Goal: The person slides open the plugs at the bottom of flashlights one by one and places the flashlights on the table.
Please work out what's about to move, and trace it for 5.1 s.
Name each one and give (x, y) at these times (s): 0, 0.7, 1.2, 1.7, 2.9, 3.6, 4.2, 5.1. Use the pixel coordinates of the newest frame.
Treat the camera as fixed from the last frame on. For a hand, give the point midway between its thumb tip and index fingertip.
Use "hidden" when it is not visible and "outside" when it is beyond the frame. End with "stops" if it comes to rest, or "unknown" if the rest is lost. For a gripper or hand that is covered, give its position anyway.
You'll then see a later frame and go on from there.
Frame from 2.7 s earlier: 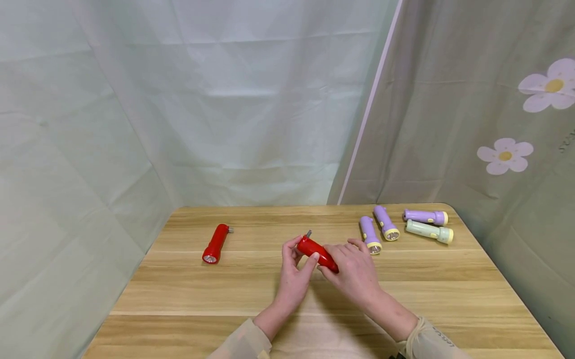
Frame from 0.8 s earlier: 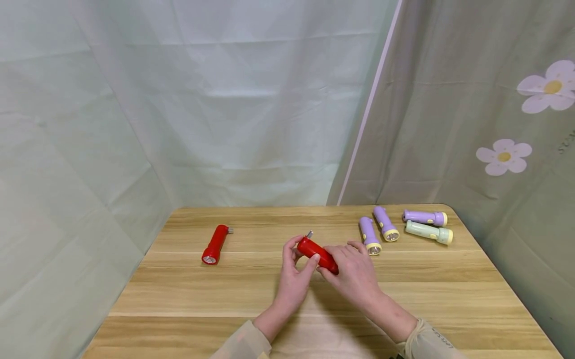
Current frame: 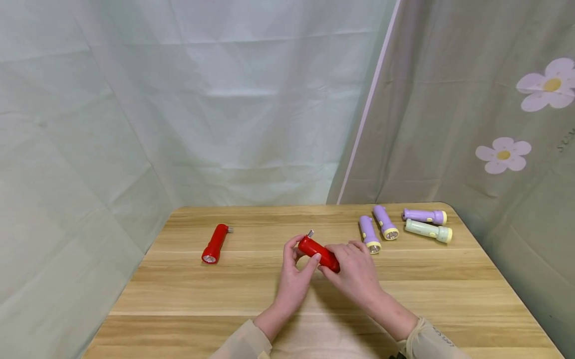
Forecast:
red flashlight: (320, 253) (319, 251) (316, 250) (314, 249) (278, 244) (261, 250) (247, 247) (242, 241)
left hand: (302, 247) (302, 248) (305, 249) (304, 247) (267, 240) (251, 244) (239, 244) (233, 241)
right hand: (314, 259) (313, 255) (311, 252) (308, 253) (313, 259) (336, 263) (351, 262) (369, 259)

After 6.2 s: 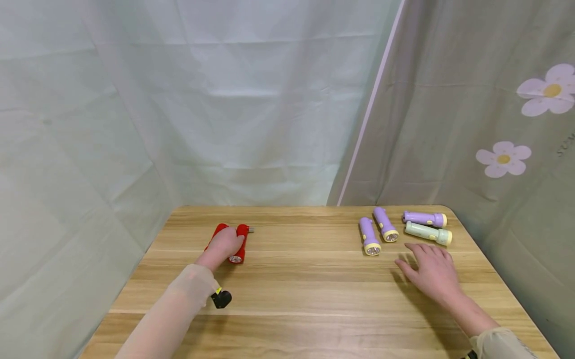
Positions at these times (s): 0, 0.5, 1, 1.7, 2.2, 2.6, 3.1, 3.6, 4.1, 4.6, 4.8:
pale green flashlight: (428, 232) (428, 232) (428, 232) (428, 232) (428, 232) (428, 232) (428, 233) (428, 233) (427, 240) (427, 246) (427, 245)
left hand: (229, 242) (235, 227) (272, 232) (308, 260) (335, 284) (348, 288) (366, 299) (366, 300) (368, 306) unknown
right hand: (392, 252) (398, 249) (408, 245) (418, 238) (419, 234) (420, 234) (420, 233) (420, 233) (420, 241) (422, 244) (422, 247)

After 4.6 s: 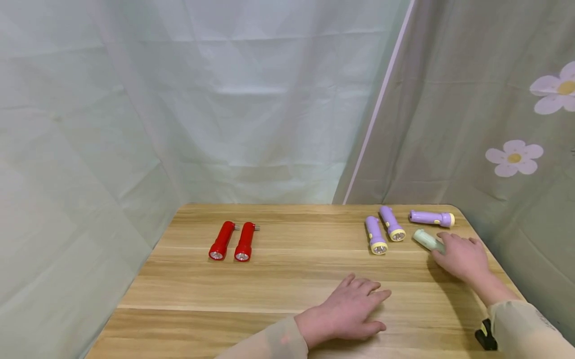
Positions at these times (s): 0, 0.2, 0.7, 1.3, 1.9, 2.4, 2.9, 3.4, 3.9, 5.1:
pale green flashlight: (435, 245) (435, 245) (434, 245) (433, 246) (432, 246) (436, 244) (422, 237) (402, 239) (384, 243) (354, 246)
right hand: (429, 244) (429, 246) (430, 248) (427, 249) (426, 252) (428, 247) (412, 241) (393, 244) (376, 247) (344, 252)

